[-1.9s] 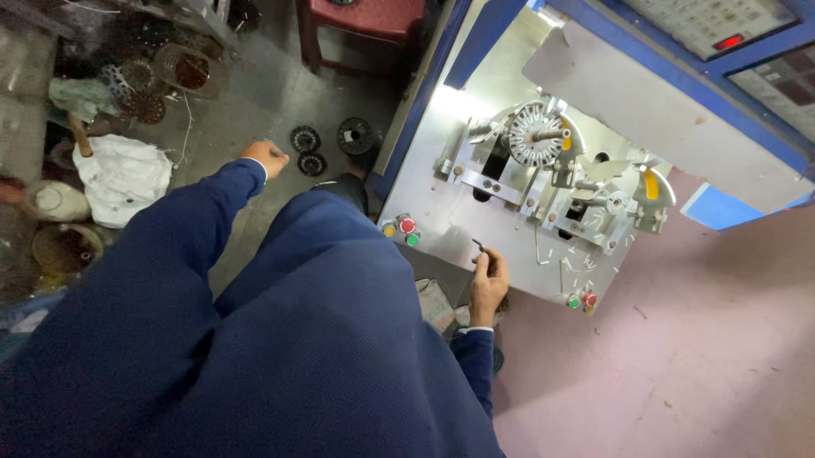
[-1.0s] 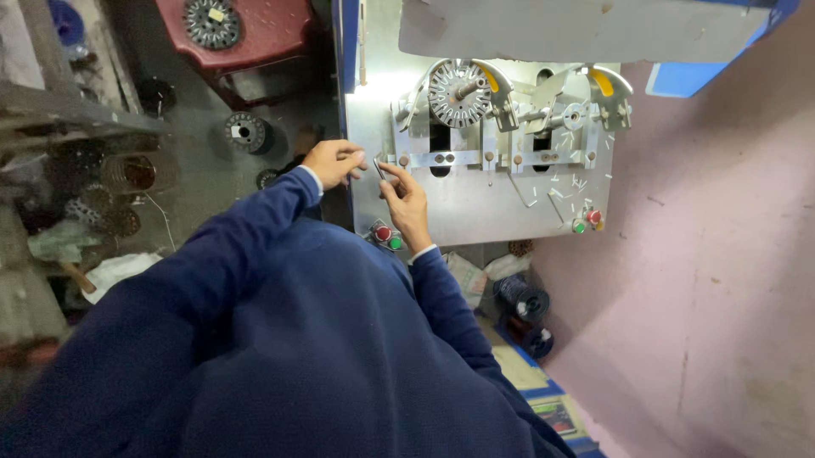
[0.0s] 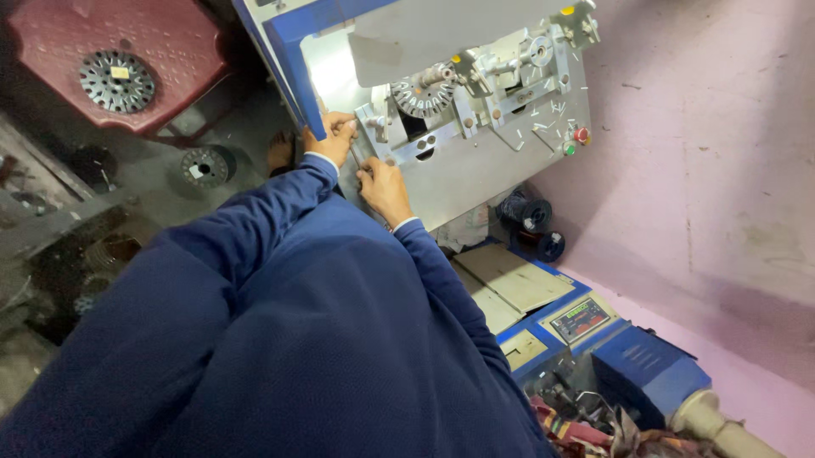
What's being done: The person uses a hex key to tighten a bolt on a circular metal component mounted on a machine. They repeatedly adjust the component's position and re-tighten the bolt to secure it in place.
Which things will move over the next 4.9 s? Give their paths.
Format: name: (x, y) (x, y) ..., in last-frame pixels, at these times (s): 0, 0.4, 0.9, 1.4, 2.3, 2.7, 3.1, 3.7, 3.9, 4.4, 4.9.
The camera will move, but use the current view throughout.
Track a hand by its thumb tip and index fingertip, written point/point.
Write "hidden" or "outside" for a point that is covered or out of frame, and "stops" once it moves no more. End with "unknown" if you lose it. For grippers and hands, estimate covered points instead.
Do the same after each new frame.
L-shaped metal hex key: (358, 163) (361, 159) (374, 145) (356, 158) (361, 156) (359, 153) (359, 138) (323, 164) hidden hidden hidden
left hand: (351, 123)/(352, 118) (350, 118)/(350, 113) (344, 111)/(342, 112) (345, 104)/(357, 133) (347, 114)/(348, 144) (360, 139)/(357, 151) (350, 132)/(351, 143) (348, 123)/(352, 129) (347, 122)/(352, 126) (336, 110)/(349, 109) (326, 106)/(344, 98)
right hand: (358, 169)/(361, 167) (365, 168)/(368, 169) (370, 162)/(373, 164) (382, 151)/(393, 146) (387, 122)/(356, 160) (387, 123)/(349, 150) (343, 135)/(355, 119) (326, 81)/(328, 59) (304, 77)/(300, 54) (313, 62)/(318, 59) (330, 89)/(330, 78)

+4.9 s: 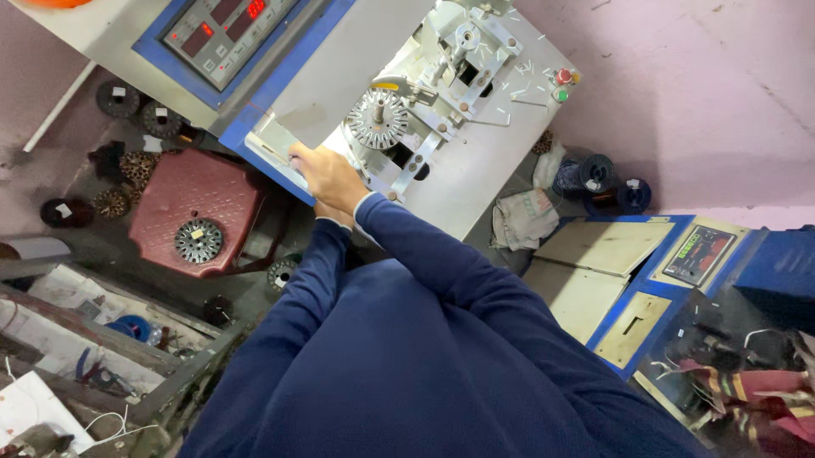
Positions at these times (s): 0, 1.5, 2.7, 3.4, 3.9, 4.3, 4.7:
L-shaped metal hex key: hidden (371, 203) (356, 211) (397, 188) (392, 180) (398, 175) (398, 173)
curved metal guide arm with yellow label: (349, 140) (349, 140) (347, 153) (347, 131) (357, 121) (360, 118) (361, 115)
left hand: (323, 177)/(335, 165) (347, 175)/(344, 173) (342, 145)/(352, 144) (363, 144)/(354, 126) stops
right hand: (297, 161)/(295, 154) (370, 215)/(375, 215) (373, 220)/(368, 209) (404, 193)/(394, 181) (387, 162)/(371, 161) (390, 155)/(374, 158) (386, 151)/(384, 160)

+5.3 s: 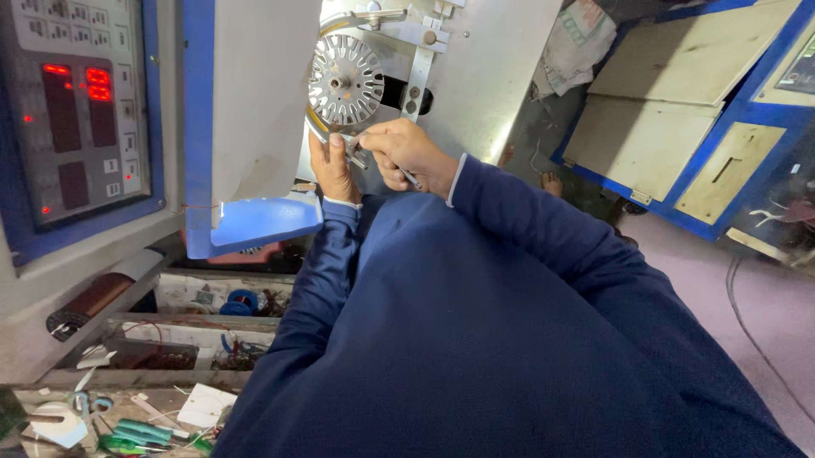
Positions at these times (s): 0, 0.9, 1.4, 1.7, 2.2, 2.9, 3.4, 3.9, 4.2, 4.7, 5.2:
L-shaped metal hex key: (395, 164) (372, 126) (387, 147) (367, 133) (366, 127) (366, 142) (371, 146) stops
left hand: (333, 135)/(321, 109) (332, 139)/(325, 115) (333, 136)/(322, 111) (331, 132)/(334, 115) (330, 136)/(327, 110) (322, 150)/(326, 116) (321, 149)/(324, 115) (322, 147)/(330, 117) (325, 145)/(330, 116) (324, 146)/(328, 119) (333, 132)/(330, 115)
right hand: (365, 141)/(357, 152) (377, 134)/(365, 136) (366, 135)/(358, 143) (371, 136)/(359, 144) (374, 134)/(372, 126) (372, 138)/(361, 144) (357, 168)/(366, 166) (358, 166)/(363, 164) (359, 167)/(365, 166) (357, 168)/(363, 163) (359, 169)/(368, 167)

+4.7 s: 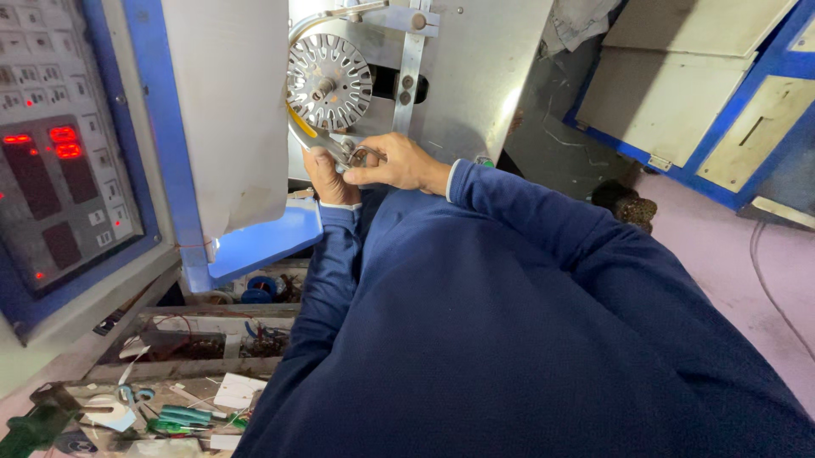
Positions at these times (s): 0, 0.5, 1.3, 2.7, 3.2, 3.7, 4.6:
L-shaped metal hex key: (363, 153) (365, 152) (362, 152) (354, 136) (366, 132) (365, 132) (380, 161)
left hand: (315, 157)/(317, 122) (323, 142)/(319, 119) (324, 137)/(316, 115) (326, 137)/(317, 115) (332, 138)/(312, 113) (334, 138)/(314, 111) (327, 138)/(317, 115)
right hand: (351, 179)/(358, 168) (353, 179)/(363, 172) (353, 177)/(357, 161) (360, 130)/(354, 140) (408, 175)/(373, 133) (401, 164)/(372, 127) (402, 174)/(368, 153)

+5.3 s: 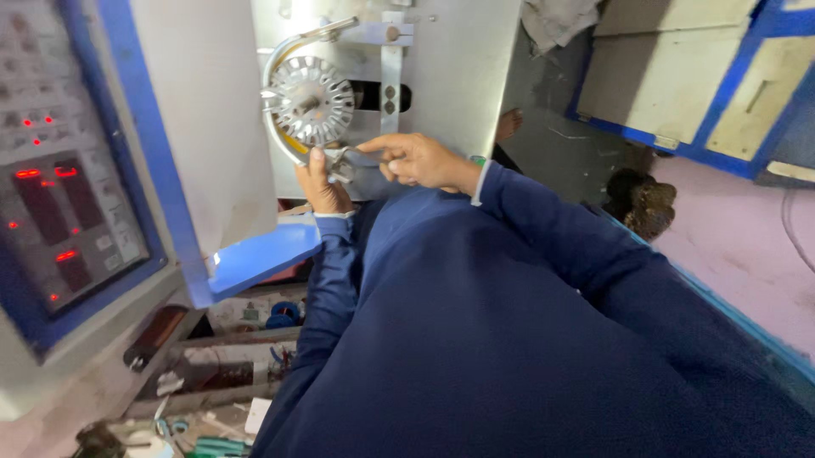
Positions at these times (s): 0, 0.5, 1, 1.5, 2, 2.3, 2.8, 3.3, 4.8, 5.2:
L-shaped metal hex key: (354, 150) (350, 140) (370, 157) (396, 179) (418, 199) (388, 177) (370, 215) (344, 189) hidden hidden
curved metal guide arm with yellow label: (290, 146) (286, 134) (297, 131) (310, 128) (321, 125) (291, 154) (287, 156) (286, 155) (301, 179) (302, 174)
left hand: (316, 154)/(307, 136) (348, 114)/(346, 105) (414, 99)/(405, 88) (397, 99)/(386, 84) (357, 138)/(348, 124) (321, 155)/(297, 130) (310, 156)/(289, 131) (310, 159)/(296, 135) (321, 182)/(295, 149) (311, 175)/(299, 150)
right hand: (391, 172)/(357, 152) (365, 175)/(350, 150) unknown

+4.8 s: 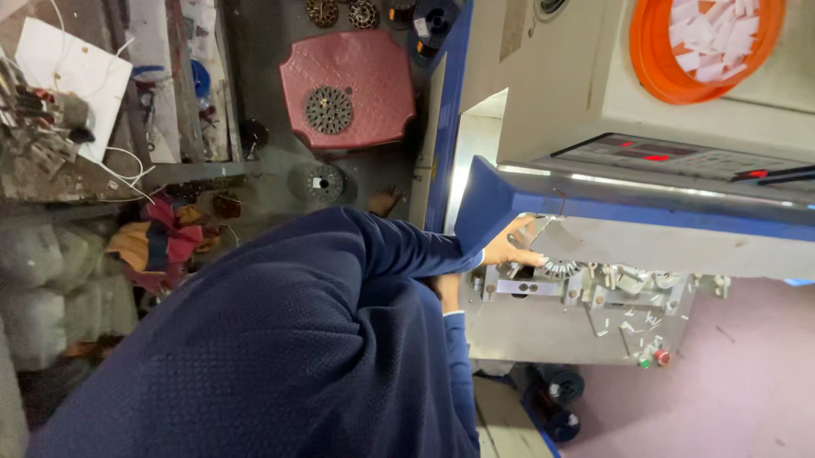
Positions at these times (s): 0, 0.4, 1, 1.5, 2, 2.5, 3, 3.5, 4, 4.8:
L-shaped metal hex key: hidden hidden hidden hidden (483, 301) (467, 282) (461, 277) (495, 257) hidden hidden
curved metal guide arm with yellow label: (520, 238) (523, 239) (521, 233) (524, 233) (520, 224) (535, 228) (540, 225) (525, 221) (509, 217) (513, 213)
left hand: (542, 268)/(538, 231) (541, 256)/(533, 232) (543, 247)/(537, 221) (541, 244)/(535, 232) (523, 218)/(524, 220) (543, 226)/(539, 222) (545, 226)/(540, 215) (527, 217)/(528, 217) (500, 220)/(508, 213) (503, 205)/(514, 210)
right hand: (427, 254)/(429, 244) (420, 243)/(421, 238) (422, 252)/(426, 244) (428, 258)/(428, 260) (471, 316)/(475, 319) (465, 296)/(469, 292) (459, 285)/(459, 276) (494, 276)/(492, 269) (487, 262)/(492, 259) (492, 260)/(492, 263)

